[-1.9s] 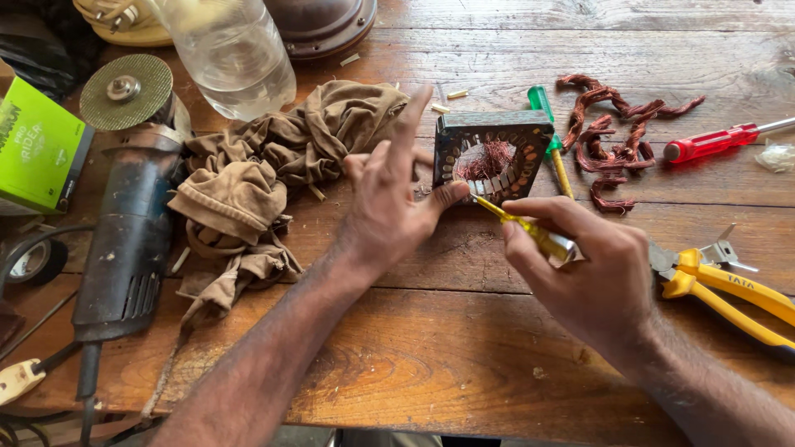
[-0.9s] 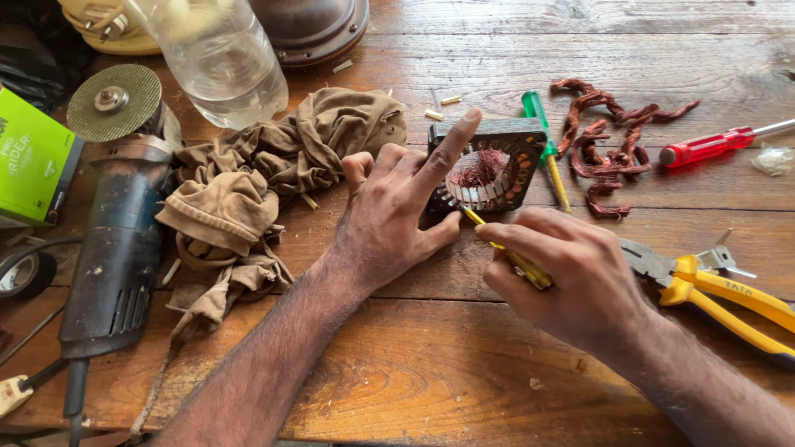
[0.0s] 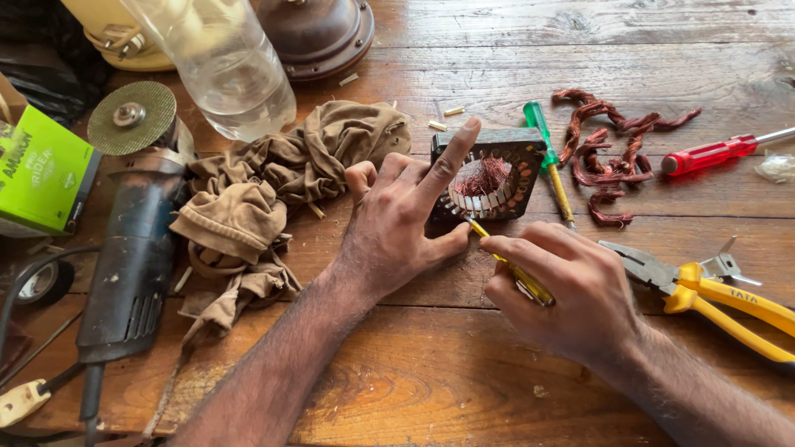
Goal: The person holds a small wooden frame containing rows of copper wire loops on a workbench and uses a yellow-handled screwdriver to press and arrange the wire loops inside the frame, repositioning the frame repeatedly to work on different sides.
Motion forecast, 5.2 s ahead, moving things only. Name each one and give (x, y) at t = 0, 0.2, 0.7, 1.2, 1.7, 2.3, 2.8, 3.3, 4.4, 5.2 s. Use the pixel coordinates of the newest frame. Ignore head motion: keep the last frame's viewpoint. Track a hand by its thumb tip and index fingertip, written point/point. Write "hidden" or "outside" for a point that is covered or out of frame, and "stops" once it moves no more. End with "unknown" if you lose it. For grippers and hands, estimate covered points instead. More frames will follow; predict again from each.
square dark motor stator frame with copper windings: (487, 175) (483, 176) (481, 178) (488, 168) (485, 173) (469, 172) (479, 176) (484, 183) (491, 187) (559, 172)
yellow-handled screwdriver: (512, 263) (505, 265) (493, 269) (516, 244) (520, 250) (494, 250) (494, 256) (488, 267) (571, 247) (656, 226)
left hand: (469, 236)/(464, 128) (469, 232)/(461, 128) (469, 237)/(458, 129) (474, 228)/(465, 116) (470, 230)/(464, 123) (459, 227)/(445, 123) (468, 230)/(456, 127) (465, 230)/(467, 139) (475, 221)/(449, 145) (549, 195)/(539, 131)
right hand: (497, 274)/(488, 243) (488, 279)/(480, 245) (477, 285)/(472, 247) (511, 247)/(492, 219) (508, 253)/(495, 224) (485, 252)/(473, 223) (481, 266)/(473, 235) (479, 282)/(475, 239) (549, 225)/(552, 209) (636, 213)/(639, 194)

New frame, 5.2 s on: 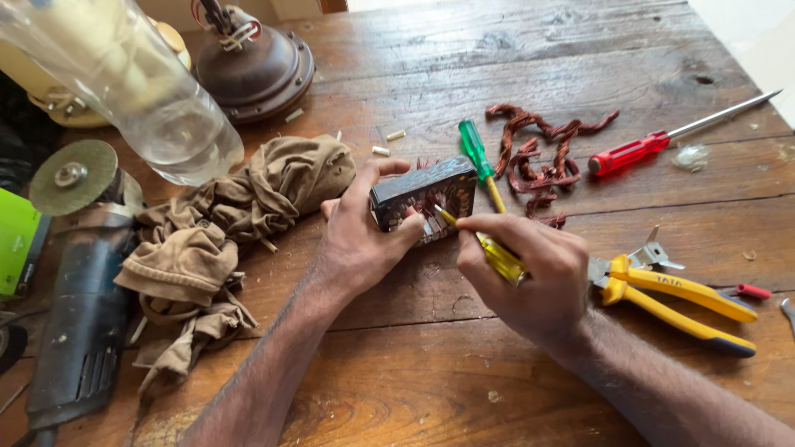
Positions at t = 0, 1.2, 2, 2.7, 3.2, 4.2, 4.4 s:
square dark motor stator frame with copper windings: (425, 201) (392, 219) (399, 222) (404, 220) (402, 220) (391, 214) (392, 213)
yellow-handled screwdriver: (484, 245) (427, 270) (442, 265) (443, 274) (444, 277) (407, 269) (404, 272)
left hand: (417, 222)/(404, 168) (386, 232)/(360, 182) (387, 256)/(359, 211) (391, 246)/(382, 234) (396, 230)/(363, 203) (393, 236)/(378, 217) (394, 234)/(376, 214)
right hand: (469, 235)/(468, 219) (415, 262)/(410, 249) (420, 251)/(434, 247) (420, 264)/(434, 259) (425, 262)/(434, 263) (388, 262)/(394, 250) (382, 263)/(389, 249)

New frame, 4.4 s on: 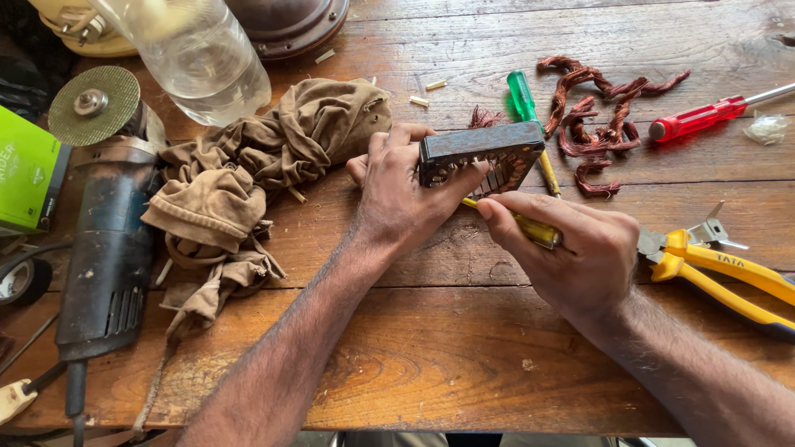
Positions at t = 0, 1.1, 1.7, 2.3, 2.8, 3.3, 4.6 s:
square dark motor stator frame with copper windings: (481, 158) (454, 147) (454, 147) (450, 151) (452, 151) (452, 150) (456, 142)
yellow-handled screwdriver: (512, 219) (461, 231) (470, 221) (482, 208) (485, 209) (486, 206) (496, 197)
left hand: (486, 179)/(458, 159) (435, 136)/(410, 141) (441, 141)/(410, 133) (435, 144)/(435, 173) (437, 144)/(432, 185) (442, 139)/(429, 187) (445, 128)/(436, 175)
right hand: (487, 207)/(496, 193) (455, 257)/(438, 227) (454, 230)/(455, 203) (461, 207)/(464, 186) (464, 206)/(469, 187) (466, 202)/(471, 184) (475, 190)/(483, 175)

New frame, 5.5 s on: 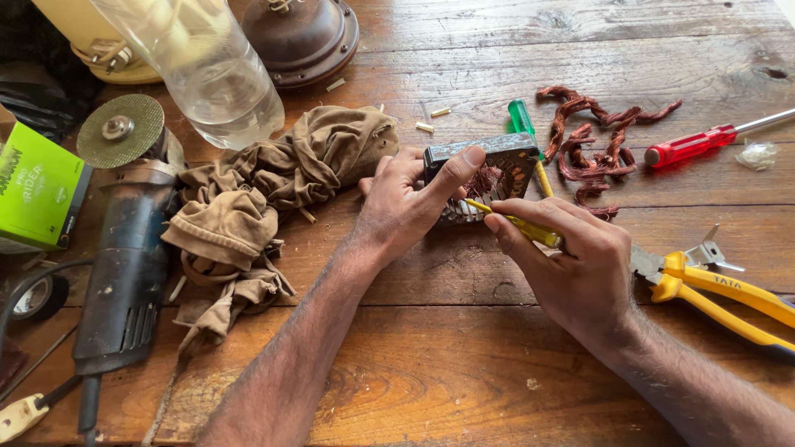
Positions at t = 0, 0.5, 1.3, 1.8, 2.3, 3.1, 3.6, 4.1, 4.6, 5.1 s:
square dark motor stator frame with copper windings: (479, 178) (493, 187) (603, 218) (624, 235) (640, 183) (468, 140) (471, 140) (492, 134) (503, 134) (512, 133)
yellow-handled screwdriver: (514, 222) (522, 227) (728, 242) (788, 276) outside (502, 194) (502, 196) (504, 178) (508, 195) (514, 217)
left hand: (470, 166)/(455, 204) (489, 193)/(467, 189) (598, 226)/(584, 206) (605, 235)/(594, 217) (613, 171)/(588, 93) (465, 195)/(453, 96) (470, 193)/(457, 90) (483, 188)/(477, 80) (487, 190)/(488, 80) (496, 192)/(497, 81)
right hand: (495, 224)/(499, 202) (496, 231)/(501, 200) (693, 231)/(692, 172) (743, 256)/(746, 196) outside/(792, 180) (483, 187)/(491, 177) (484, 203)/(491, 178) (504, 205)/(504, 175) (515, 245)/(499, 204) (520, 253)/(500, 212)

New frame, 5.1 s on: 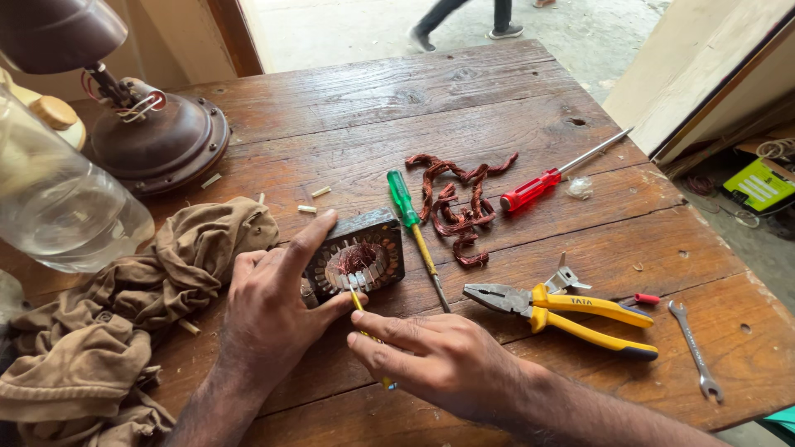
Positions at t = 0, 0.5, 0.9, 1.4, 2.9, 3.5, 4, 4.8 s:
square dark motor stator frame with copper windings: (354, 257) (358, 257) (361, 261) (370, 267) (352, 289) (349, 287) (356, 268) (367, 265)
yellow-handled screwdriver: (373, 338) (376, 335) (399, 333) (402, 346) (390, 331) (423, 377) (421, 361) (422, 360)
left hand: (360, 305)/(328, 214) (361, 300)/(333, 215) (363, 301)/(337, 221) (364, 294)/(335, 223) (335, 327)/(327, 308) (331, 331)/(329, 296) (338, 313)/(337, 292) (350, 306)/(353, 279)
right hand: (387, 372)/(355, 340) (395, 370)/(361, 342) (372, 357)/(385, 330) (372, 370)/(386, 347) (375, 335)/(364, 307) (351, 350)/(332, 307) (369, 329)/(351, 294) (384, 323)/(357, 279)

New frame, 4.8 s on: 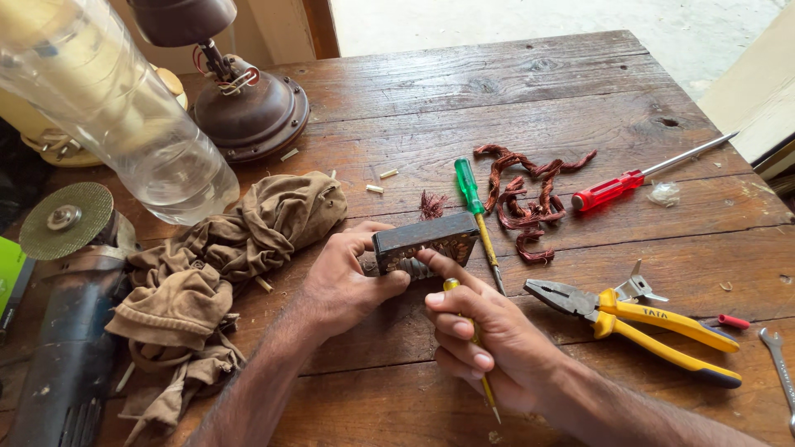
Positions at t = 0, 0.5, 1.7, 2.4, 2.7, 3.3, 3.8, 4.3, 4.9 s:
square dark motor stator frame with copper windings: (426, 246) (425, 247) (403, 260) (403, 262) (408, 263) (407, 263) (413, 264) (413, 269) (420, 270)
yellow-handled screwdriver: (471, 341) (465, 344) (430, 305) (427, 306) (429, 321) (442, 294) (470, 325) (460, 349) (467, 359)
left hand: (406, 282)/(411, 258) (405, 279)/(412, 258) (395, 303)/(359, 220) (395, 305)/(361, 222) (398, 305)/(367, 222) (399, 305)/(366, 224) (405, 289)/(390, 255) (407, 282)/(388, 269) (418, 295)/(394, 272)
right hand: (438, 301)/(415, 258) (429, 310)/(426, 249) (416, 302)/(427, 289) (409, 325)/(414, 300) (412, 336)/(416, 313) (425, 305)/(434, 292) (444, 306)/(466, 288) (436, 338)/(445, 317) (443, 343)/(453, 322)

